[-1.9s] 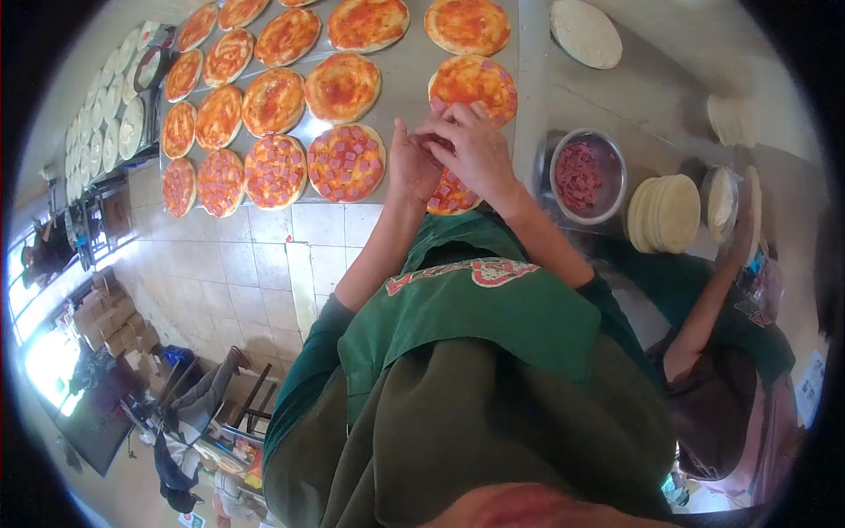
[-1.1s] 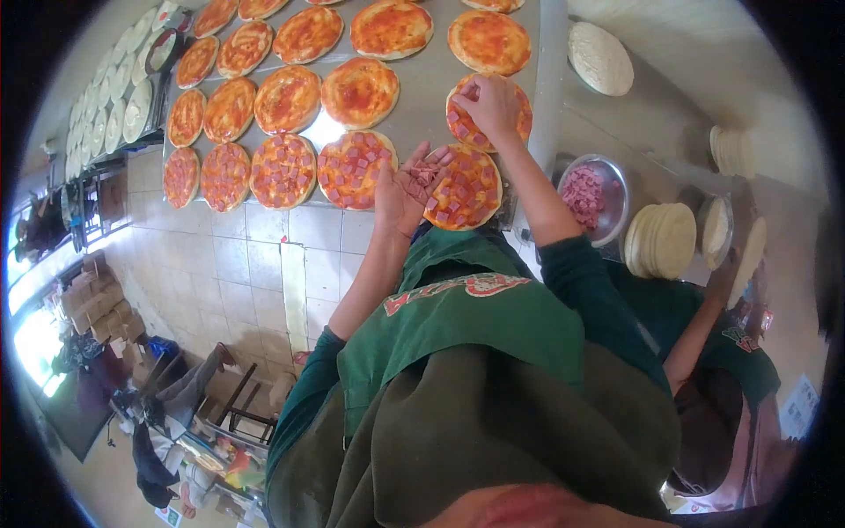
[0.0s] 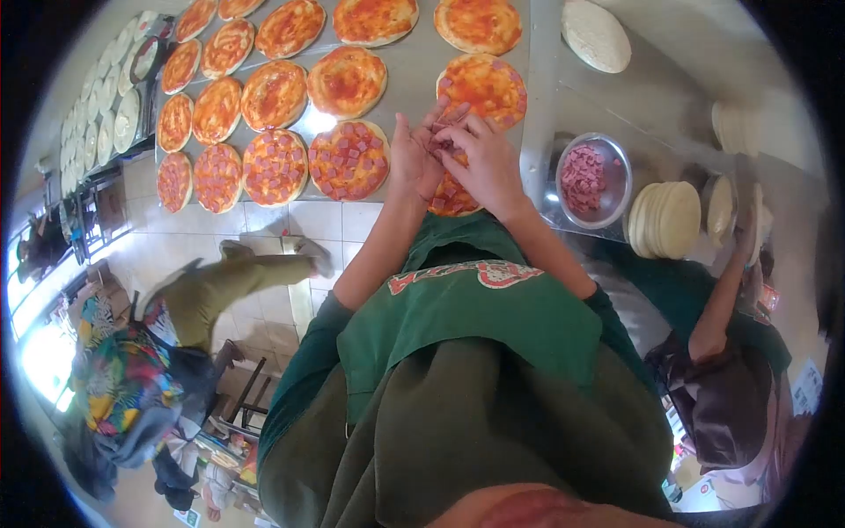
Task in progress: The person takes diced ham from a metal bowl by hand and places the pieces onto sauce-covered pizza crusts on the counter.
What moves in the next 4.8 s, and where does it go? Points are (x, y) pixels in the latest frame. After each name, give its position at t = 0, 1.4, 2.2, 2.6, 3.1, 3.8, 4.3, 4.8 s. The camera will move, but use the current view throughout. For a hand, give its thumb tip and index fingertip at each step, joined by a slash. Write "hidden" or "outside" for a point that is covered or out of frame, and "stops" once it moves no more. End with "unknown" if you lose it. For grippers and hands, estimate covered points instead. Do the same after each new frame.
handful of diced ham: (440, 141) (442, 131) (462, 136) (462, 139) (471, 139) (454, 133) (478, 129) (442, 158)
left hand: (396, 112)/(450, 99) (402, 113)/(446, 100) (453, 114)/(469, 113) (456, 117)/(469, 117) (465, 117)/(478, 119) (445, 117)/(457, 116) (472, 112)/(483, 115) (429, 135)/(445, 132)
right hand: (446, 152)/(446, 140) (452, 109)/(449, 103) (474, 109)/(478, 105) (476, 115)/(474, 106) (486, 115)/(484, 110) (484, 60)/(490, 55) (494, 78)/(498, 79) (500, 54)/(510, 54)

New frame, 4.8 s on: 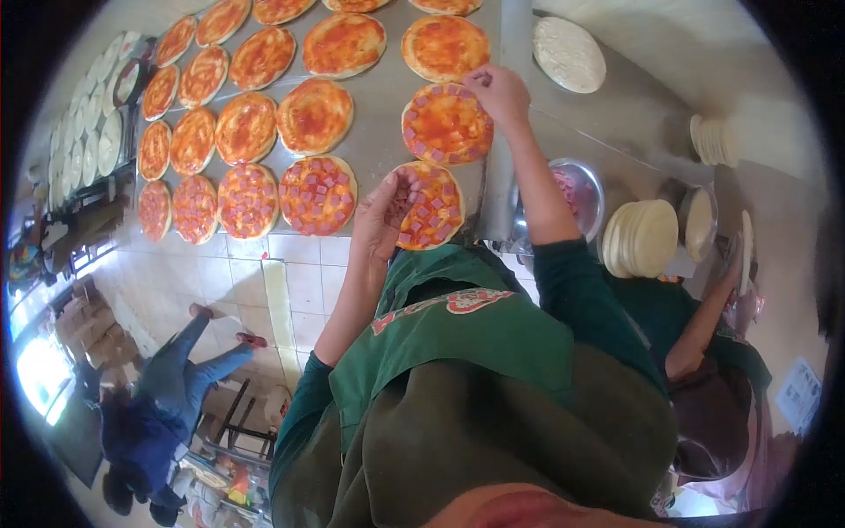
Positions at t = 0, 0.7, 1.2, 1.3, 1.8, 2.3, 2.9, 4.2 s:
handful of diced ham: (403, 197) (424, 187) (434, 193) (431, 203) (424, 232) (402, 193) (406, 161) (398, 170)
left hand: (389, 175)/(406, 170) (387, 168)/(431, 158) (385, 166)/(444, 164) (387, 170)/(445, 172) (403, 193)/(441, 200) (386, 176)/(411, 166) (365, 141)/(413, 131) (353, 151)/(401, 138)
right hand: (466, 83)/(477, 82) (536, 38)/(577, 12) (446, 193)/(448, 178) (443, 198)/(447, 184) (432, 221)/(437, 213) (426, 131)/(432, 126) (421, 158)/(417, 144) (433, 114)/(436, 104)

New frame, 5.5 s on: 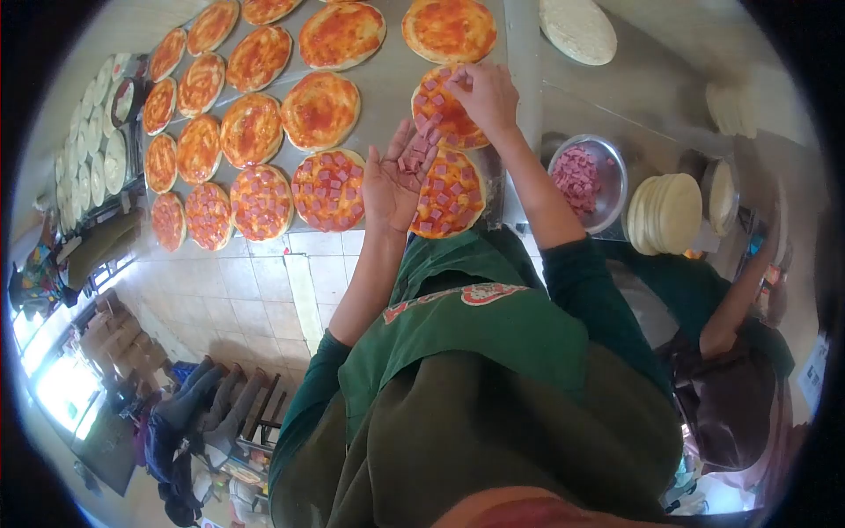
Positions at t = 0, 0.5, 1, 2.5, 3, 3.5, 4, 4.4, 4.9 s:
handful of diced ham: (415, 157) (444, 143) (545, 187) (604, 195) (600, 199) (602, 179) (611, 182) (612, 181) (601, 189)
left hand: (374, 142)/(410, 123) (398, 122)/(438, 103) (532, 149)/(553, 154) (589, 193)/(603, 159) (601, 190)/(600, 187) (594, 158)/(601, 168) (602, 150)/(624, 175) (599, 150)/(619, 170) (587, 157)/(605, 175)
right hand: (449, 84)/(459, 77) (469, 149)/(465, 133) (566, 192)/(570, 180) (614, 204)/(610, 185) (616, 201)/(612, 193) (614, 203)/(616, 193) (600, 208)/(605, 200) (613, 208)/(617, 200) (606, 195)/(612, 188)

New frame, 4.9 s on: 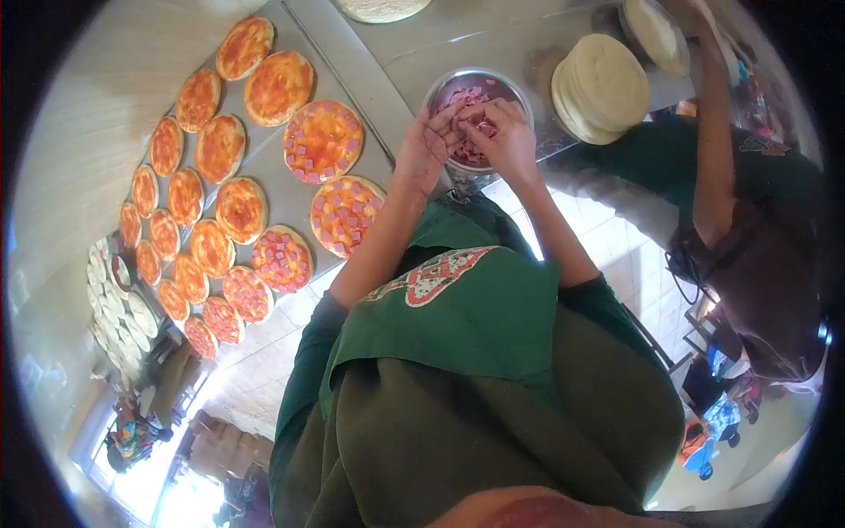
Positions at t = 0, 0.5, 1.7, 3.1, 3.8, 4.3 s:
handful of diced ham: (465, 121) (437, 135) (313, 190) (307, 207) (316, 190) (313, 193)
left hand: (422, 107)/(461, 105) (424, 120)/(446, 112) (301, 184)/(300, 167) (296, 201)/(296, 183) (302, 185)/(298, 171) (292, 190)/(296, 173)
right hand: (469, 124)/(470, 114) (448, 131)/(454, 121) (321, 178)/(315, 172) (302, 121)/(310, 108) (319, 131)/(324, 123) (317, 141)/(313, 134)

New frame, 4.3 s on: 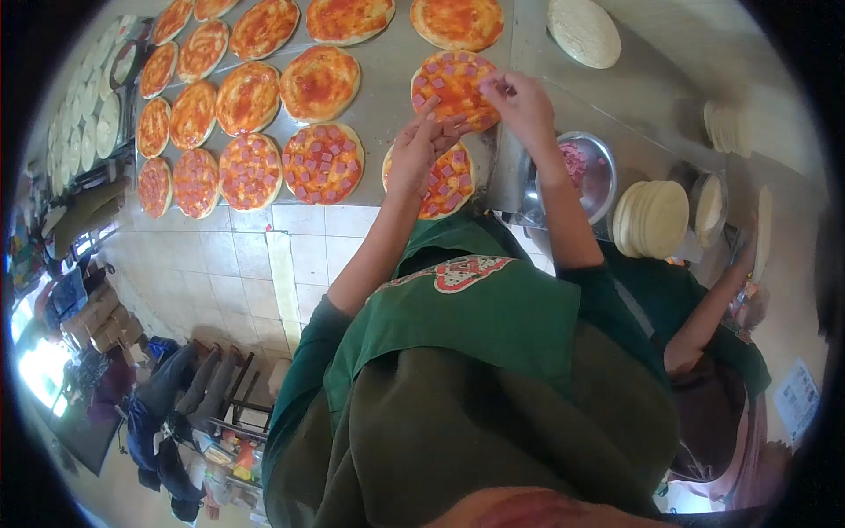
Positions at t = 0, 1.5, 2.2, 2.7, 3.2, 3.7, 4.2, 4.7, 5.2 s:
small bunch of diced ham: hidden hidden hidden hidden hidden hidden (590, 190) (601, 210) (600, 235)
left hand: (434, 116)/(434, 101) (448, 123)/(428, 95) (388, 151)/(365, 123) (392, 163)/(372, 131) (432, 182)/(422, 146) (513, 201)/(517, 175) (558, 191)/(560, 174) (603, 204)/(601, 207) (606, 233)/(598, 236)
right hand: (482, 96)/(482, 86) (465, 135)/(467, 131) (467, 109)/(477, 105) (472, 102)/(478, 95) (593, 199)/(595, 194) (574, 188)/(579, 187) (588, 190)/(584, 184) (613, 217)/(608, 212) (606, 238)/(603, 232)

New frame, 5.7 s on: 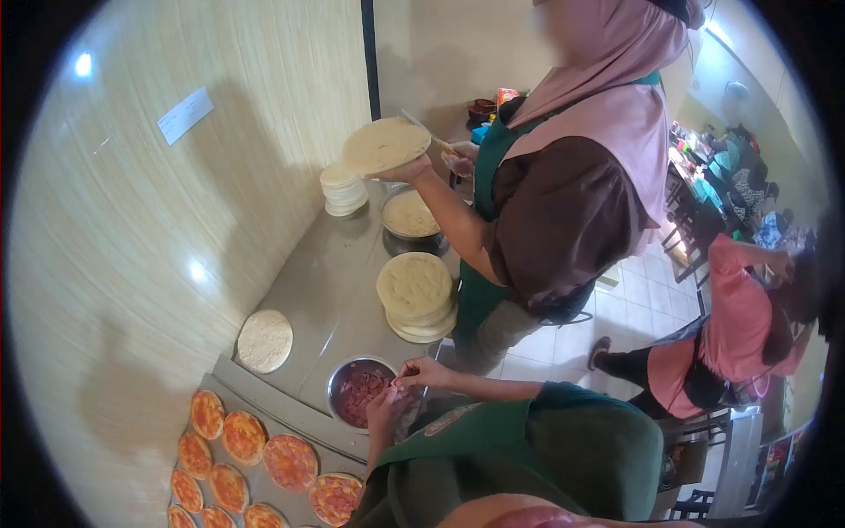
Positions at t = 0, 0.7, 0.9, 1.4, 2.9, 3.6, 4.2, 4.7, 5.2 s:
small bunch of diced ham: (396, 385) (382, 402) (381, 398) (375, 382) (345, 523) (295, 507) (293, 494) (296, 501) (293, 490)
left hand: (392, 389)/(399, 387) (380, 395)/(387, 393) (381, 393)/(386, 392) (374, 376)/(379, 375) (344, 518)/(347, 514) (292, 508)/(297, 503) (292, 496)/(299, 489) (292, 504)/(300, 498) (288, 490)/(298, 486)
right hand: (398, 383)/(399, 383) (469, 330)/(469, 332) (470, 332)/(471, 333) (468, 327)/(469, 328) (294, 457)/(296, 453) (284, 477)/(283, 473) (293, 487)/(289, 483) (278, 466)/(278, 461) (292, 481)/(293, 476)

